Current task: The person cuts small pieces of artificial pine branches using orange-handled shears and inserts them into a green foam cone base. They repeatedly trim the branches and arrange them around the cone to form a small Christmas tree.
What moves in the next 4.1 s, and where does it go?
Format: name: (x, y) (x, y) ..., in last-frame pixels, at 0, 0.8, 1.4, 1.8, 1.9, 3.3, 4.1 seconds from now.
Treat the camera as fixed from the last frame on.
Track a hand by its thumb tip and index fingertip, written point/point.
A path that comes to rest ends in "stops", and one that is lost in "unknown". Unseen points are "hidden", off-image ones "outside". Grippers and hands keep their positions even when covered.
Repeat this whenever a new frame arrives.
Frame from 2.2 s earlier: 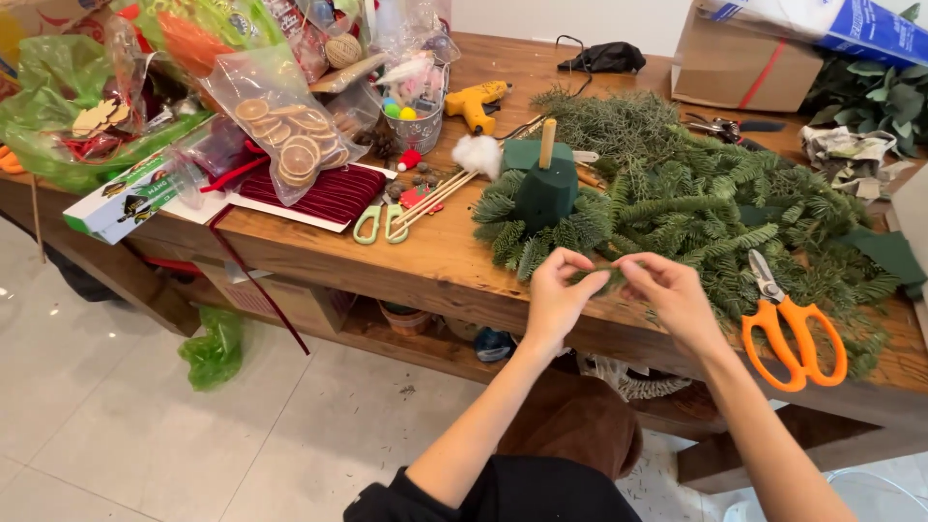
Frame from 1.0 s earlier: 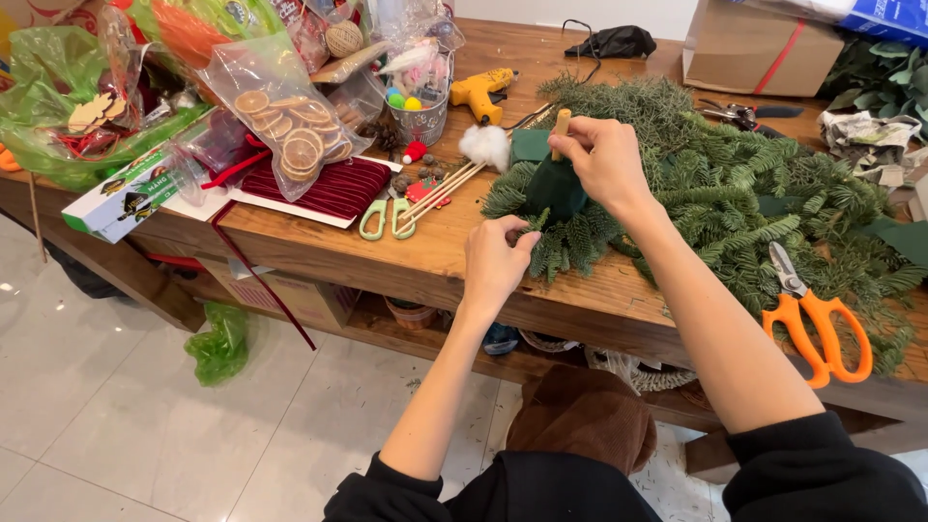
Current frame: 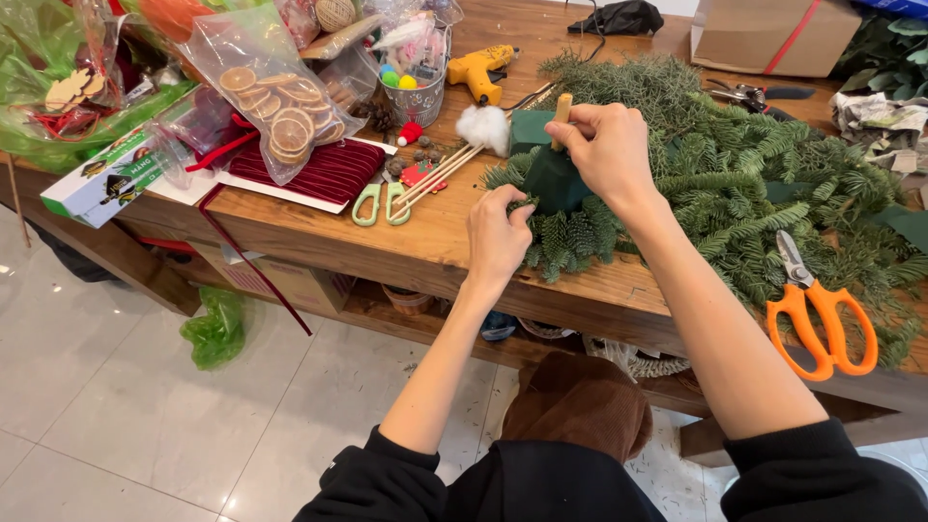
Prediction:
green foam cone tree with wooden stick: (557, 191) (555, 191) (556, 188) (554, 191) (555, 190) (537, 155) (533, 131)
left hand: (530, 207)/(527, 201) (486, 195)/(488, 190) (533, 208)/(529, 205) (527, 201)/(523, 196) (509, 191)/(508, 182) (568, 61)/(553, 78) (555, 12)/(541, 42)
right hand: (552, 128)/(552, 122) (547, 130)/(550, 128) (546, 130)/(549, 126) (549, 130)/(549, 123) (550, 129)/(550, 123) (780, 317)/(833, 284) (808, 306)/(824, 281)

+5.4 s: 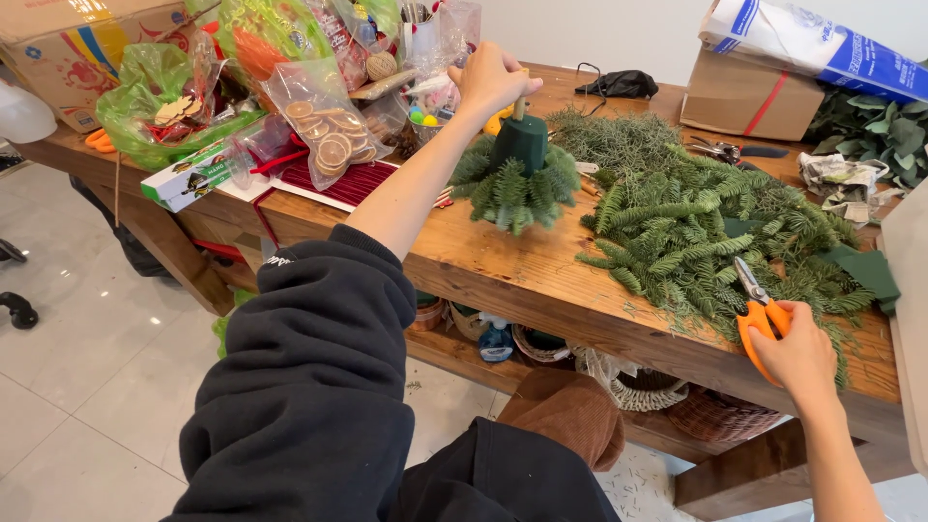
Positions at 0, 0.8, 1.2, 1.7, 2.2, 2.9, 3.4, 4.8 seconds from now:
green foam cone tree with wooden stick: (516, 164) (519, 177) (515, 194) (525, 193) stops
orange-handled shears: (761, 312) (761, 313) (800, 299) (840, 301) (870, 314) (741, 310) (726, 316) (721, 318)
forked pine branch: hidden hidden hidden (680, 239) (690, 247) (675, 258) (671, 266) (685, 267)
left hand: (537, 84)/(523, 106) (543, 95)/(538, 112) (530, 125)/(530, 129) (687, 202)/(691, 192) (696, 222)/(688, 214) (667, 245)/(670, 237) (658, 254)/(664, 250) (686, 252)/(687, 250)
right hand: (756, 328)/(778, 310) (755, 329)/(778, 310) (767, 302)/(806, 291) (815, 292)/(848, 289) (851, 296)/(866, 296) (704, 317)/(719, 305) (695, 325)/(706, 313) (691, 302)/(688, 321)

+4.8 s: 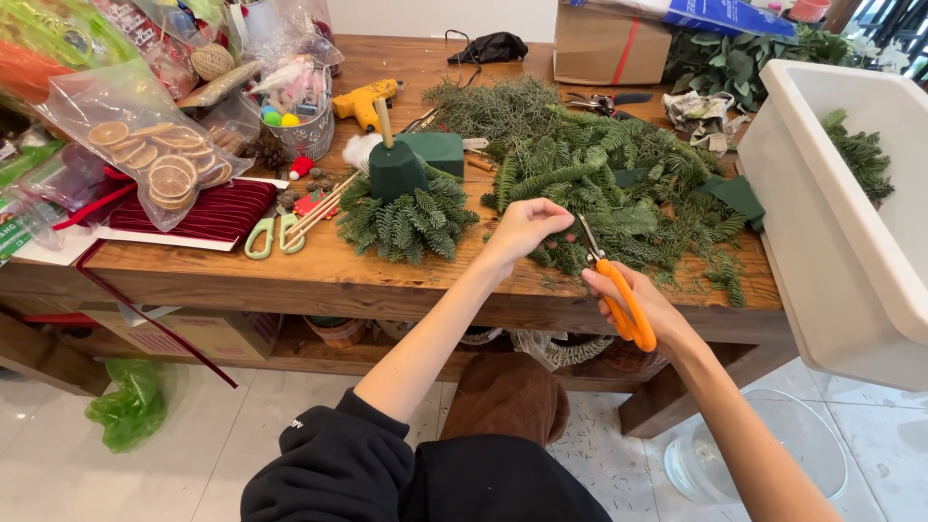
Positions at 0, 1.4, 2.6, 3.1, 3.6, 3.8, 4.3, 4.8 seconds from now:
orange-handled shears: (613, 284) (606, 264) (638, 264) (641, 269) (641, 274) (639, 271) (641, 266) (639, 258)
small pine sprig: hidden (603, 179) (600, 161) (598, 164) (577, 165) (582, 165) stops
left hand: (570, 220)/(572, 216) (604, 192)/(597, 179) (615, 176)/(587, 169) (607, 189)/(585, 182) (584, 181)/(567, 175) (592, 185)/(575, 177) stops
right hand: (585, 269)/(587, 286) (573, 263)/(592, 272) (601, 270)/(626, 261) (610, 270)/(629, 269) (608, 281)/(628, 267) (604, 268)/(621, 264) (613, 253)/(619, 268) (609, 253)/(622, 264)

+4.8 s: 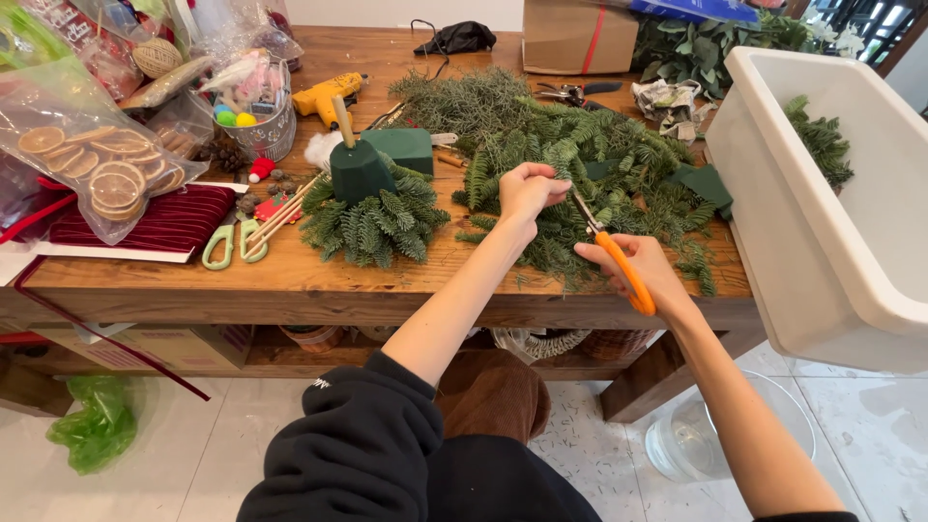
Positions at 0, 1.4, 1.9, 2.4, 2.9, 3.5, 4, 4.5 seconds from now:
small pine sprig: (560, 158) (415, 181) (417, 181) (414, 182) (414, 181) (412, 181) (417, 190) (417, 190)
left hand: (568, 183)/(552, 172) (346, 131)/(339, 117) (339, 129)/(344, 127) (339, 128)/(342, 128) (340, 129)/(344, 130) (339, 129)/(341, 130) (351, 130)/(343, 119) (356, 113)/(353, 123)
right hand: (581, 248)/(595, 259) (405, 195)/(403, 185) (400, 189)/(400, 190) (393, 191)/(394, 191) (396, 197)/(398, 201) (396, 189)/(397, 193) (423, 189)/(420, 182) (629, 272)/(638, 251)

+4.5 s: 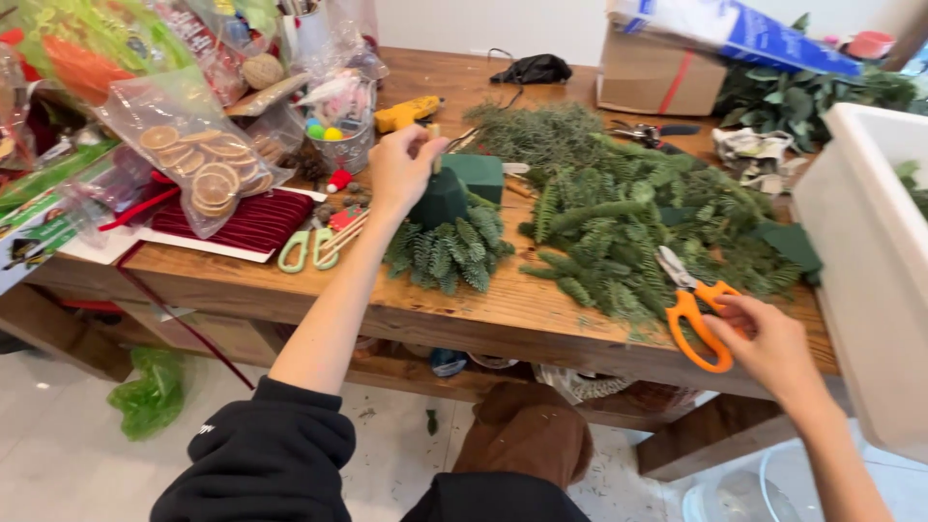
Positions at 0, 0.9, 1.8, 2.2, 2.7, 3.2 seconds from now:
orange-handled shears: (699, 306) (782, 287) (806, 305) (804, 303) stops
bushy pine branch: hidden (695, 264) (711, 273) (694, 244) (650, 238) (658, 251)
left hand: (446, 137)/(441, 146) (624, 196)/(639, 188) (698, 282)/(701, 271) (697, 218)/(705, 204) (634, 228)/(653, 192) (649, 244)/(669, 220)
right hand: (706, 326)/(717, 304) (757, 280)/(800, 264) (794, 290)/(818, 283) (789, 287)/(813, 282) stops

